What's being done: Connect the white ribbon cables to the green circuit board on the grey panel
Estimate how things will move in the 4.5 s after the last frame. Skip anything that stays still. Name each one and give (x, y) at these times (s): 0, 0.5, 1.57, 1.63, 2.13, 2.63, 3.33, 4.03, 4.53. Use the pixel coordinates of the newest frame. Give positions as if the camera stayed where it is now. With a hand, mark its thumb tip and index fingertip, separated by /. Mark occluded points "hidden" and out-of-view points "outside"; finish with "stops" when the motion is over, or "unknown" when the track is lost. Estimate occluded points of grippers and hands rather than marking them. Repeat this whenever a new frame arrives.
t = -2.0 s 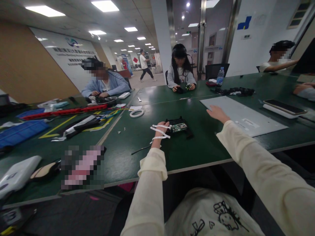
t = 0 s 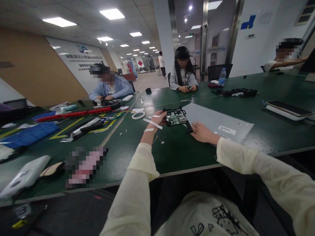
grey rectangular panel: (214, 123) (193, 130) (186, 130) (186, 130) (181, 133) stops
green circuit board in black frame: (177, 119) (179, 118) (183, 126) (183, 125) (181, 129) (179, 127) (182, 127) stops
white ribbon strip: (153, 123) (155, 122) (161, 127) (161, 127) (161, 135) (162, 134) stops
white ribbon strip: (157, 116) (158, 116) (166, 124) (165, 124) (167, 133) (166, 130) (165, 126) (164, 126) (162, 126)
white ribbon strip: (149, 130) (151, 128) (160, 135) (159, 134) (158, 142) (159, 141) stops
left hand: (167, 113)/(167, 113) (169, 113)/(169, 114) (174, 121)/(173, 119) (173, 122)/(172, 120) (173, 127)/(171, 127) unknown
right hand: (191, 133)/(189, 126) (186, 150)/(177, 144) (206, 127)/(203, 121) (205, 126)/(202, 120) (200, 124)/(198, 120) (185, 134)/(180, 117) (183, 119)/(181, 113) (173, 133)/(173, 134) (169, 135)/(174, 144)

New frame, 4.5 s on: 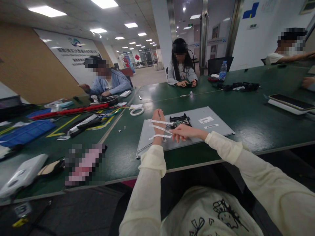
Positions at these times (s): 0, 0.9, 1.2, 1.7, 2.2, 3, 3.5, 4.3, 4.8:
white ribbon strip: (163, 129) (184, 115) (184, 116) (185, 117) (186, 117) (187, 118) hidden hidden hidden
white ribbon strip: (162, 122) (163, 123) (173, 116) (178, 120) (178, 119) (178, 119) (177, 119) (185, 117) (188, 119)
white ribbon strip: (160, 136) (162, 129) (172, 123) (176, 125) (176, 125) (176, 125) (175, 125) (167, 126) (175, 136)
left hand: (161, 110)/(164, 111) (163, 116)/(164, 114) (176, 115)/(177, 111) (181, 118)/(182, 116) (181, 118)/(183, 117) (180, 119)/(183, 118) (177, 112)/(178, 107) (178, 109)/(181, 115) (184, 127)/(184, 129)
right hand: (170, 132)/(175, 141) (189, 118)/(189, 120) (190, 119)/(190, 121) (192, 119)/(191, 122) (193, 119)/(193, 123) (194, 120)/(196, 120) (184, 116)/(184, 122) (194, 116)/(196, 120) (193, 122)/(196, 125)

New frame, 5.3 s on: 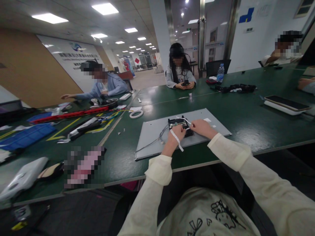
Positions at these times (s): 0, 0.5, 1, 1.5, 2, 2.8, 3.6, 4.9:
white ribbon strip: (185, 123) (189, 129) stops
white ribbon strip: (176, 139) (176, 139) (173, 138) (167, 136) (167, 133) (163, 128) (159, 133) (158, 131)
left hand: (183, 130)/(182, 131) (180, 131)/(179, 133) (179, 127)/(178, 129) (171, 121)/(171, 126) (166, 125)/(166, 124) (161, 134)/(158, 132) (159, 140)/(159, 133) (159, 139)/(160, 138)
right hand: (191, 126)/(194, 128) (193, 127)/(196, 122) (186, 126)/(185, 125) (180, 143)/(172, 136) (181, 135)/(179, 137) (166, 134)/(164, 134) (164, 130)/(160, 130) (163, 137)/(160, 138)

